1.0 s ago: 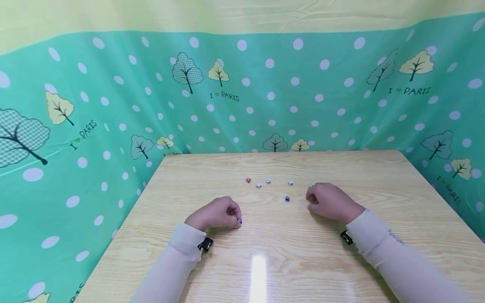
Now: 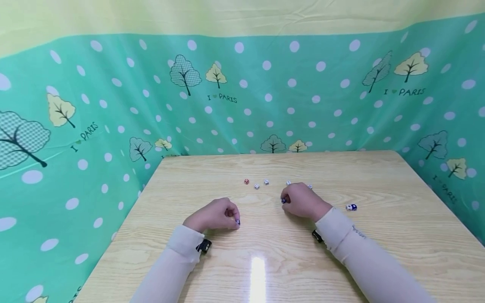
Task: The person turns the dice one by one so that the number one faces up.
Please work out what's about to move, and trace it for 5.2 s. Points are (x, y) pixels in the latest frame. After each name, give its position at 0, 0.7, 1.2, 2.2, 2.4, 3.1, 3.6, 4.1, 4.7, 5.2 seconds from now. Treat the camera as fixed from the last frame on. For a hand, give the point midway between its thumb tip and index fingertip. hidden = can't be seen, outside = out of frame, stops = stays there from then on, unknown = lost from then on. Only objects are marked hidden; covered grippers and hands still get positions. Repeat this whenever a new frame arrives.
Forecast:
blue die: (284, 200) (285, 202) (294, 207) (309, 222) stops
right hand: (281, 204) (282, 206) (292, 214) (308, 230) stops

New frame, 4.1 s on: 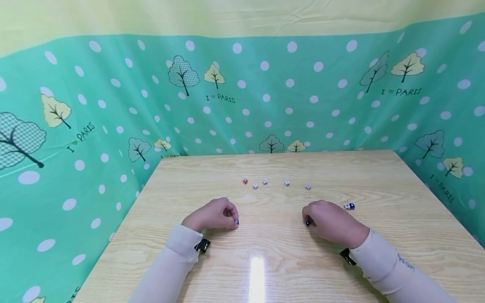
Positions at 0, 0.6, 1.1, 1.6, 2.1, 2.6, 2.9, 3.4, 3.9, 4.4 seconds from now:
blue die: (308, 223) (309, 223) (309, 224) (309, 223) (310, 222) (322, 213) (322, 215) (325, 215) (324, 215) (341, 209)
right hand: (307, 227) (309, 227) (307, 227) (306, 227) (308, 227) (320, 218) (320, 220) (324, 218) (325, 220) (340, 214)

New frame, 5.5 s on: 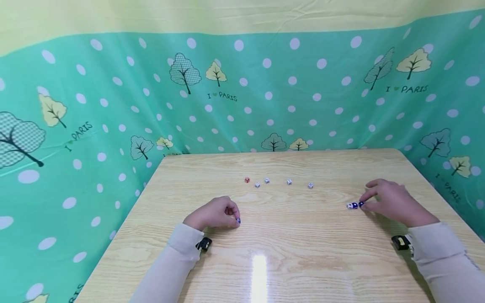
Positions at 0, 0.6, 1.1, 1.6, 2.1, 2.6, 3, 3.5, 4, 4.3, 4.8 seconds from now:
right hand: (362, 207) (360, 208) (358, 209) (346, 202) (349, 203) (350, 211) (350, 209) (350, 209) (345, 212) stops

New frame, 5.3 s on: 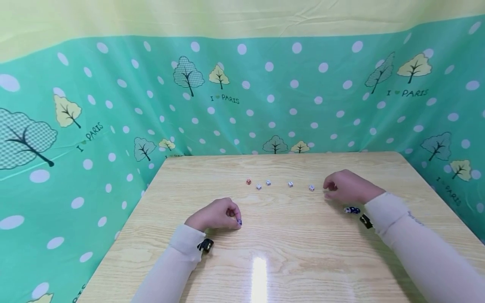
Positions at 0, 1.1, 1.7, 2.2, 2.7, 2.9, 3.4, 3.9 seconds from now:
white die: (311, 188) (311, 189) (312, 210) (313, 227) stops
right hand: (323, 194) (309, 194) (311, 214) (312, 234) stops

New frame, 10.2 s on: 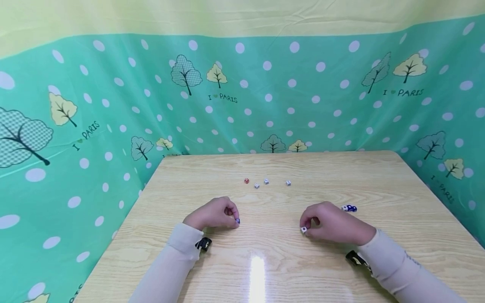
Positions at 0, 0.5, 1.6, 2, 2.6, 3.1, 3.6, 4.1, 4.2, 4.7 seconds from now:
white die: (304, 230) (305, 230) (305, 230) (308, 227) (316, 216) (327, 209) (337, 203) (350, 202) (352, 201) (359, 202)
right hand: (301, 234) (304, 235) (304, 235) (307, 231) (315, 221) (326, 212) (336, 207) (349, 206) (351, 206) (358, 207)

